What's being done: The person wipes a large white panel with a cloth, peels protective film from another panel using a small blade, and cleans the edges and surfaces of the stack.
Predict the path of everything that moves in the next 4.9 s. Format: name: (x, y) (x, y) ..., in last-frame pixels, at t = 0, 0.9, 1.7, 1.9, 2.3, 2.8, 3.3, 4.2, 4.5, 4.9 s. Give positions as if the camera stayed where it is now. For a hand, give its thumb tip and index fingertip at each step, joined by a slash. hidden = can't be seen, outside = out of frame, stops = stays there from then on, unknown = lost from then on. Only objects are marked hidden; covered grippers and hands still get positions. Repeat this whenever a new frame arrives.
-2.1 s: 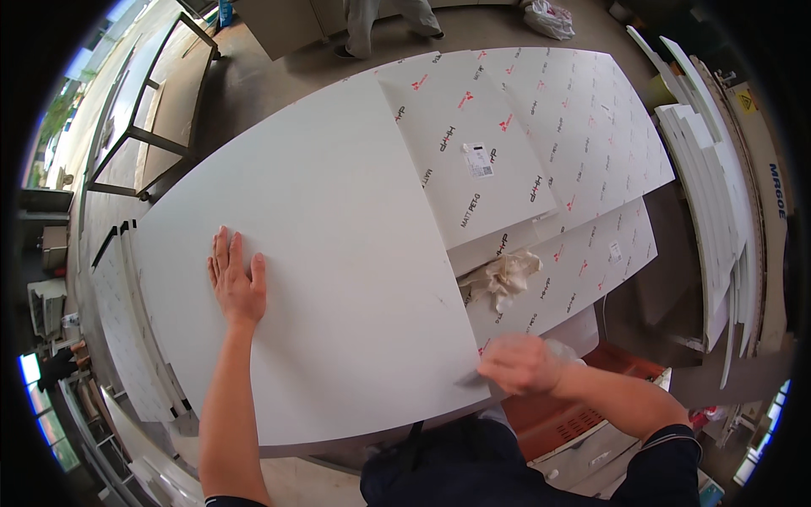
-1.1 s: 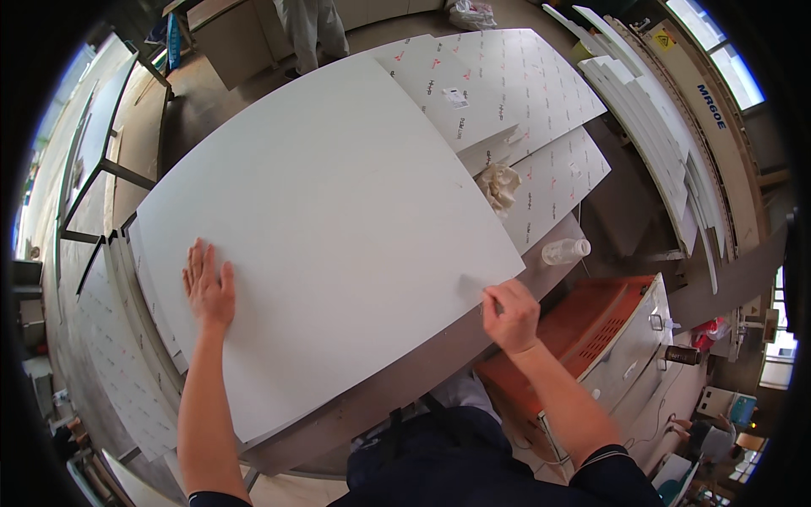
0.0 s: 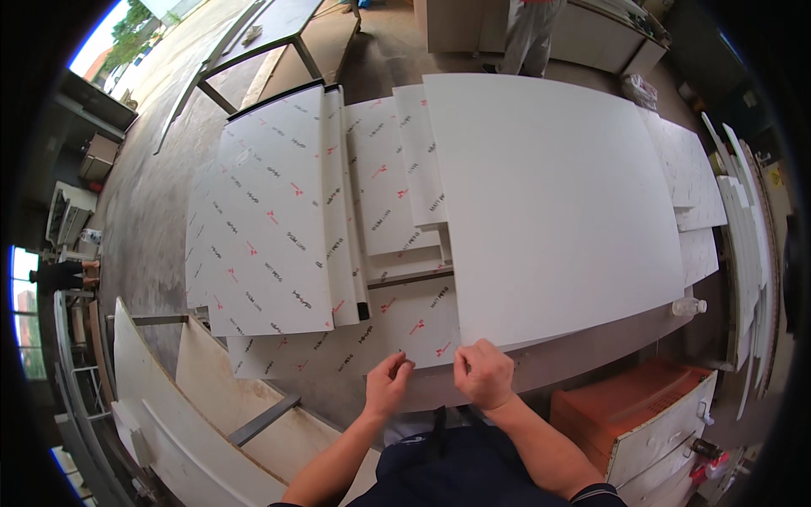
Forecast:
small metal blade: hidden (426, 79) hidden hidden hidden hidden (614, 218) (597, 99) (512, 87) (426, 82)
left hand: (407, 364)/(406, 356) (462, 375)/(457, 360) (466, 366)/(455, 351) (465, 363)/(452, 352) (431, 387)/(423, 379) (419, 389)/(414, 380) (456, 336)/(452, 331) (423, 377)/(418, 362) (456, 352)/(454, 353) (476, 349)/(471, 359)
right hand: (466, 353)/(467, 357) (437, 84)/(437, 84) (458, 199)/(449, 197) (469, 279)/(457, 277) (476, 300)/(468, 300) (481, 383)/(472, 382) (618, 227)/(619, 224) (602, 105)/(601, 108) (518, 89)/(518, 93) (437, 86)/(436, 86)

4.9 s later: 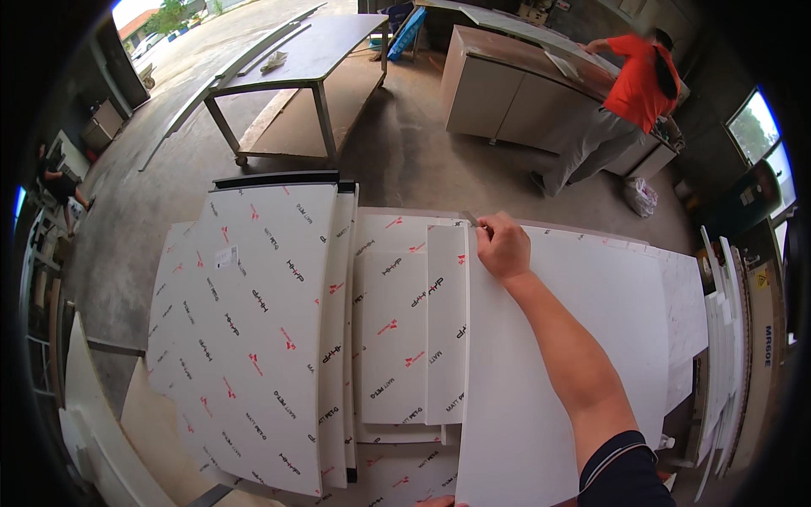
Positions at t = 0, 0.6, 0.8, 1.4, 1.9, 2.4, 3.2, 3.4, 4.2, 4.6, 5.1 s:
small metal blade: (471, 219) (469, 222) (468, 225) (477, 223) (490, 222) (471, 228) (481, 278) (484, 315) hidden hidden (620, 448)
left hand: (460, 506)/outside outside outside (474, 505)/(466, 505) (479, 502)/(467, 506) (478, 503)/(469, 506) (480, 503)/(473, 504) (480, 502)/(473, 504) outside outside/(411, 500) (429, 499)/(431, 496)
right hand: (483, 229)/(481, 229) (484, 233)/(481, 231) (488, 231)/(483, 230) (497, 232)/(492, 225) (493, 219)/(494, 219) (493, 229)/(494, 229) (502, 279)/(501, 278) (504, 313)/(501, 312) outside outside (620, 454)/(621, 455)

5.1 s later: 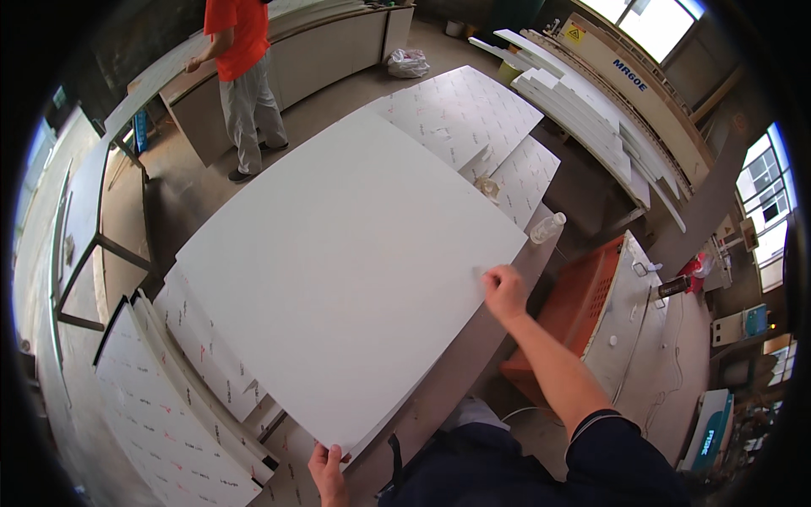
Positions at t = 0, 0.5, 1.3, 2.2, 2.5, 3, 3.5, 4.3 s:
small metal blade: (479, 274) (503, 289) (502, 295) (502, 295) hidden hidden hidden hidden
off-white cloth: (487, 189) (487, 189) (492, 191) (557, 234) (565, 221) (551, 203) (457, 233) (392, 209)
small clear plastic bottle: (547, 228) (547, 228) (547, 228) (529, 236) (537, 240) (536, 229) (539, 219) (539, 219)
left hand: (333, 445)/(338, 441) (344, 425)/(295, 425) (434, 415)/(413, 395) (425, 393)/(417, 378) (429, 381)/(420, 364) (404, 404)/(390, 390) (273, 378)/(246, 383) (259, 369)/(232, 378)
right hand: (490, 277)/(493, 277) (499, 282)/(502, 285) (480, 211)/(482, 202) (551, 226)/(544, 230) (558, 223)/(559, 218) (543, 208)/(547, 196) (456, 254)/(445, 221) (390, 212)/(383, 184)

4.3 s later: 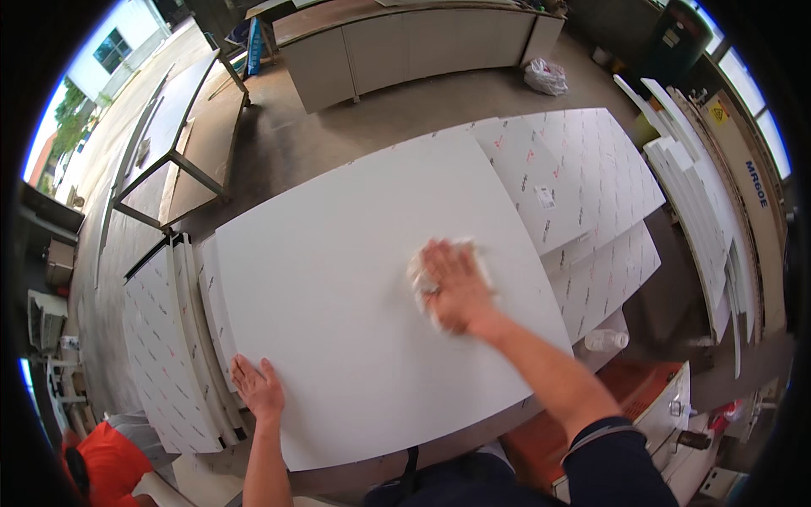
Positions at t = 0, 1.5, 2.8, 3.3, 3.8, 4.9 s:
large plain white panel: (380, 298) (380, 298) (380, 298) (380, 298) (380, 298) (419, 278)
off-white cloth: (446, 281) (540, 320) (246, 215) (252, 209) (244, 277) (249, 310)
left hand: (264, 361)/(238, 356) (257, 314)/(231, 297) (289, 307)/(260, 293) (289, 308)/(260, 293) (273, 325)/(246, 313) (329, 447)/(337, 446)
right hand: (451, 271)/(457, 233) (528, 319)/(537, 279) (235, 226)/(231, 207) (243, 225)/(236, 202) (244, 292)/(224, 270) (252, 305)/(253, 299)

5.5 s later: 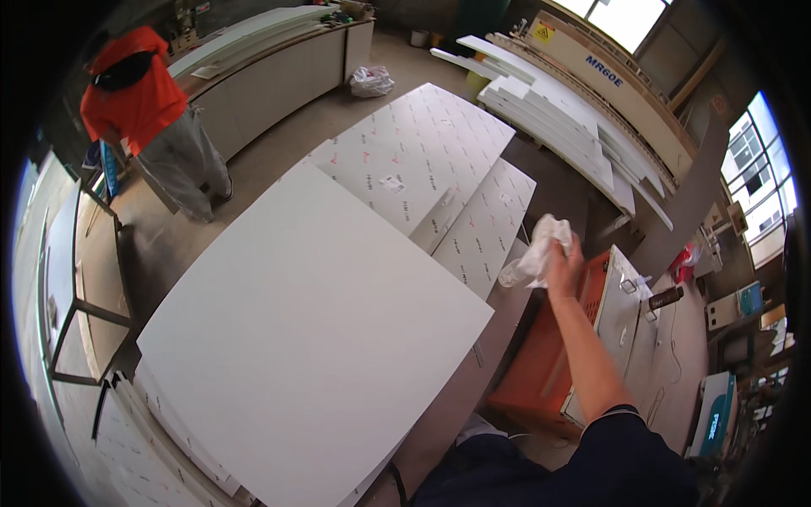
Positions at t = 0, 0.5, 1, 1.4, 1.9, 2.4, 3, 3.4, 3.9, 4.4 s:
large plain white panel: (304, 336) (293, 338) (287, 339) (292, 349) (283, 336) (314, 316) (316, 318) (329, 322) (294, 327) (288, 343)
off-white cloth: (547, 243) (536, 275) (536, 257) (531, 244) (297, 389) (156, 317) (207, 417) (161, 319) (198, 369) (317, 414)
left hand: outside outside outside outside (297, 504)/(307, 503) (330, 497)/(338, 492) (330, 503)/(334, 496) (332, 502)/(338, 496) outside/(318, 504) outside/(310, 502)
right hand: (545, 242)/(546, 233) (535, 259)/(531, 261) (535, 260)/(539, 256) (534, 252)/(538, 238) (309, 395)/(292, 383) (155, 352)/(143, 323) (235, 455)/(206, 436) (153, 350)/(142, 320) (216, 416)/(191, 390) (326, 450)/(297, 427)

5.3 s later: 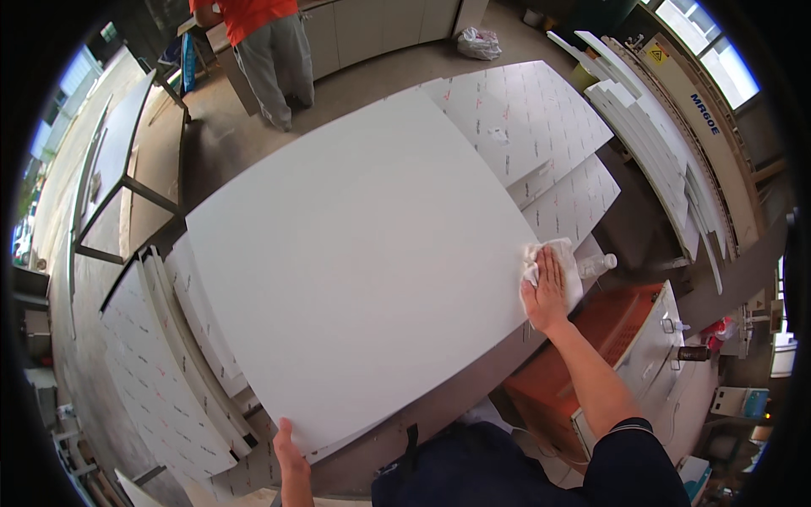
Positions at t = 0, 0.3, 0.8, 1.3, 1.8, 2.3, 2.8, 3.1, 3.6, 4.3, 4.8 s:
large plain white panel: (361, 253) (354, 263) (353, 284) (343, 259) (347, 247) (344, 242) (347, 248) (363, 254) (359, 253) (355, 255) (353, 260)
off-white cloth: (550, 273) (504, 240) (394, 108) (363, 124) (251, 182) (319, 137) (452, 127) (544, 251) (563, 279) (472, 324) (317, 189)
left hand: (280, 419)/(291, 413) (273, 431)/(284, 428) (278, 441)/(289, 440) (293, 428)/(310, 428) (339, 422)/(343, 414) (324, 423)/(331, 420) (294, 424)/(306, 423) (289, 418)/(301, 417) (273, 418)/(284, 415) (264, 417)/(272, 414) (273, 436)/(286, 439)
right hand: (514, 294)/(528, 261) (484, 270)/(480, 233) (359, 128)/(359, 106) (350, 129)/(351, 110) (234, 195)/(233, 174) (297, 151)/(295, 132) (440, 131)/(446, 112) (525, 256)/(529, 229) (523, 291)/(545, 263) (451, 354)/(453, 312) (285, 221)/(284, 186)

